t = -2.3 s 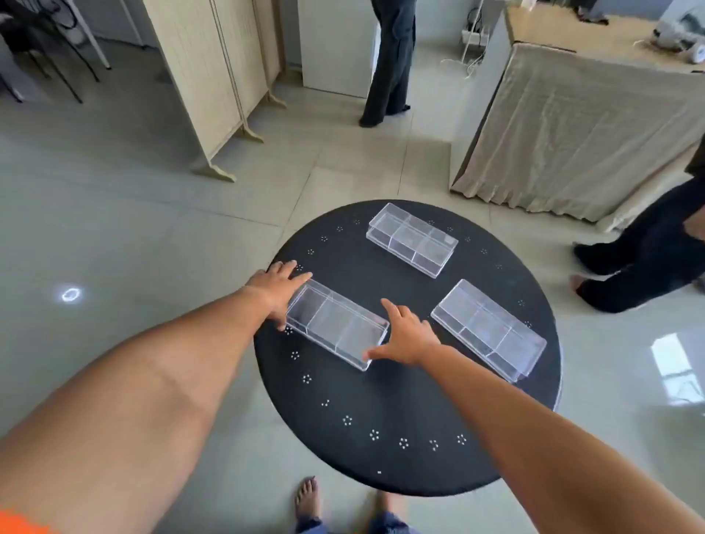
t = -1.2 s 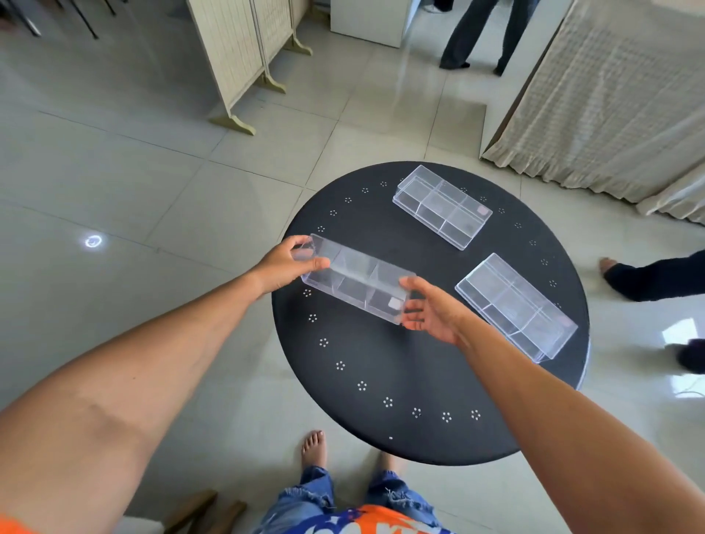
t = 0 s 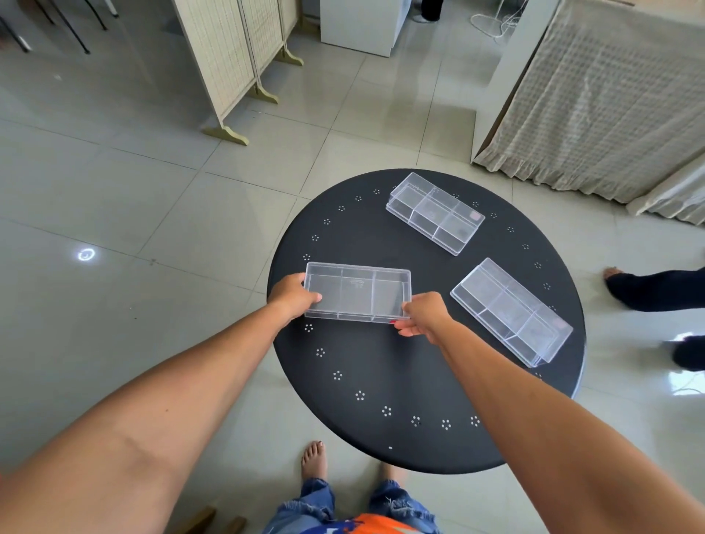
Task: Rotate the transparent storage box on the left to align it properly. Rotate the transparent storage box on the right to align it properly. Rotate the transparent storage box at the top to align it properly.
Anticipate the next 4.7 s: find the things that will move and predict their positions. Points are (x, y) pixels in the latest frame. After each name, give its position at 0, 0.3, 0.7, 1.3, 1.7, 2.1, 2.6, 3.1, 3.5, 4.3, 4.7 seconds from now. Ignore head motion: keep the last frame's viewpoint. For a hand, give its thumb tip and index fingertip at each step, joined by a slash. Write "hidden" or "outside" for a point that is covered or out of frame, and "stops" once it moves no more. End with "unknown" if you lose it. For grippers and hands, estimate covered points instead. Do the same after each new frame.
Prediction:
transparent three-compartment storage box: (511, 313) (511, 313) (511, 313) (511, 311) (511, 297) (517, 282) (518, 299) (520, 309) (518, 310) stops
left hand: (319, 298)/(317, 282) (316, 286)/(295, 260) (414, 276)/(417, 253) (476, 321)/(458, 262) (484, 303)/(461, 262) (484, 276)/(471, 242) (482, 276)/(486, 269) (482, 291)/(489, 285) (482, 287)/(483, 280) (407, 209)/(400, 188) (406, 218)/(384, 178)
right hand: (409, 312)/(404, 310) (418, 304)/(411, 309) (499, 297)/(499, 291) (530, 372)/(577, 324) (540, 334)/(561, 301) (580, 277)/(553, 298) (554, 312)/(557, 328) (556, 319)/(562, 335) (558, 321)/(565, 337) (468, 251)/(498, 221) (455, 249)/(492, 215)

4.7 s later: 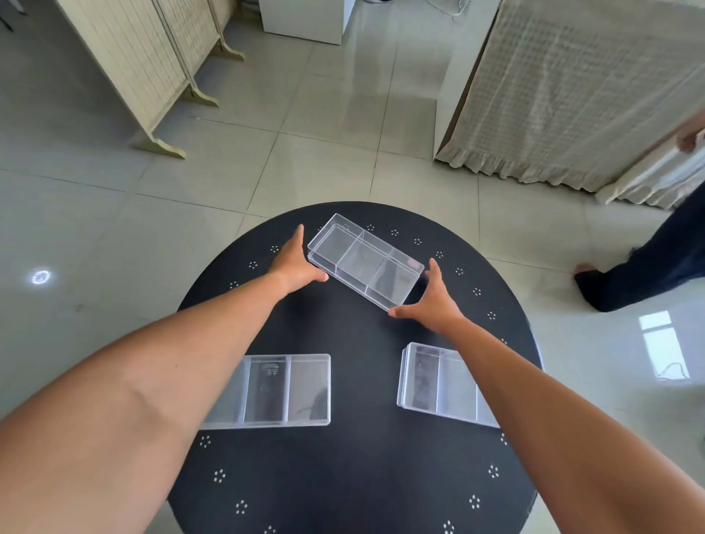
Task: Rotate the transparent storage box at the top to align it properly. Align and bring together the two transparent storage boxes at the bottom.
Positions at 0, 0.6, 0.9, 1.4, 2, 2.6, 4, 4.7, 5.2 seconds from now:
transparent three-compartment storage box: (266, 391) (266, 391) (266, 391) (266, 391) (266, 391) (266, 391) (262, 399) (345, 437) (352, 441)
transparent three-compartment storage box: (366, 262) (363, 254) (367, 253) (363, 256) (366, 246) stops
left hand: (325, 279)/(298, 226) (325, 266)/(310, 222) (322, 248)/(311, 218) (319, 248)/(315, 233) (324, 241)/(321, 225) (314, 258)/(317, 245) (205, 392)/(215, 386) (295, 445)/(299, 429) (302, 420)/(283, 384)
right hand: (388, 314)/(433, 260) (399, 275)/(424, 249) (425, 235)/(411, 265) (403, 266)/(404, 273) (416, 270)/(405, 262) (426, 283)/(428, 270) (313, 427)/(307, 405) (401, 471)/(392, 454) (444, 446)/(449, 423)

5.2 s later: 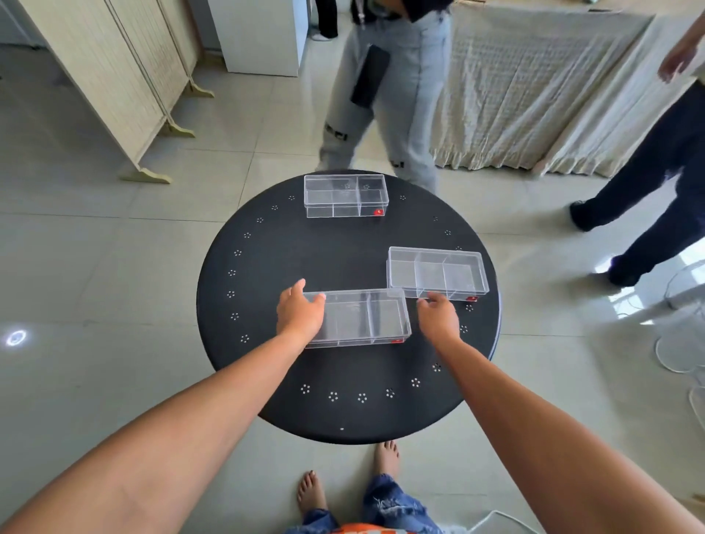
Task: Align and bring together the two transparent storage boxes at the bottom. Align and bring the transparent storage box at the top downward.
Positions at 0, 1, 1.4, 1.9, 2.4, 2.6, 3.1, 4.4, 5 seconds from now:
transparent three-compartment storage box: (437, 273) (419, 258) (360, 258) (347, 267) stops
transparent three-compartment storage box: (346, 195) (346, 195) (346, 195) (346, 195) (346, 195) (346, 195) (346, 195) (347, 200) (345, 223)
left hand: (319, 293)/(300, 280) (382, 254)/(382, 260) (317, 259)/(311, 259) (303, 262)/(298, 266) (300, 257)/(311, 275) (301, 251)/(310, 273) (291, 248)/(291, 258) (313, 195)/(305, 202) (306, 224)/(299, 227)
right hand: (423, 303)/(425, 295) (469, 264)/(459, 269) (410, 262)/(404, 273) (398, 264)/(384, 277) (406, 263)/(386, 283) (406, 262)/(389, 280) (413, 251)/(405, 267) (385, 197)/(376, 208) (389, 226)/(378, 231)

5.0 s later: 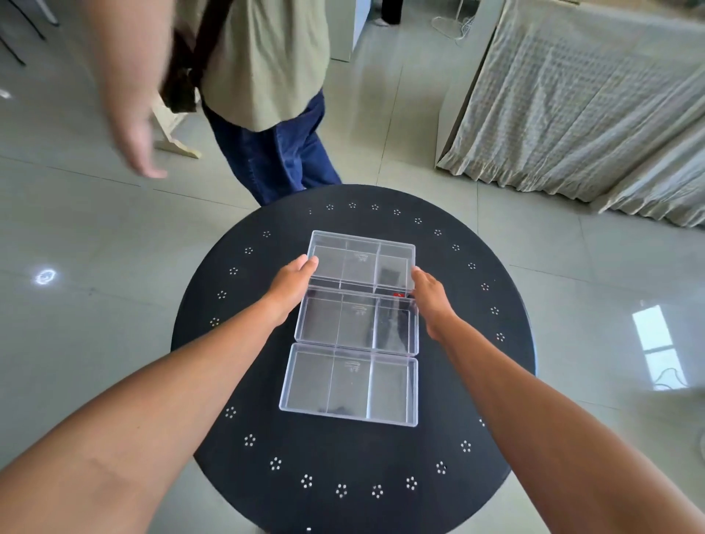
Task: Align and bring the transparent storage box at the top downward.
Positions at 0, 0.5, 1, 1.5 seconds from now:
transparent three-compartment storage box: (361, 263) (364, 267) (363, 269) (358, 280)
left hand: (315, 257)/(308, 254) (318, 266)/(309, 261) (306, 266)/(305, 263) (268, 314)/(285, 302)
right hand: (415, 275)/(400, 279) (416, 277)/(404, 280) (419, 278)/(409, 285) (449, 337)/(439, 330)

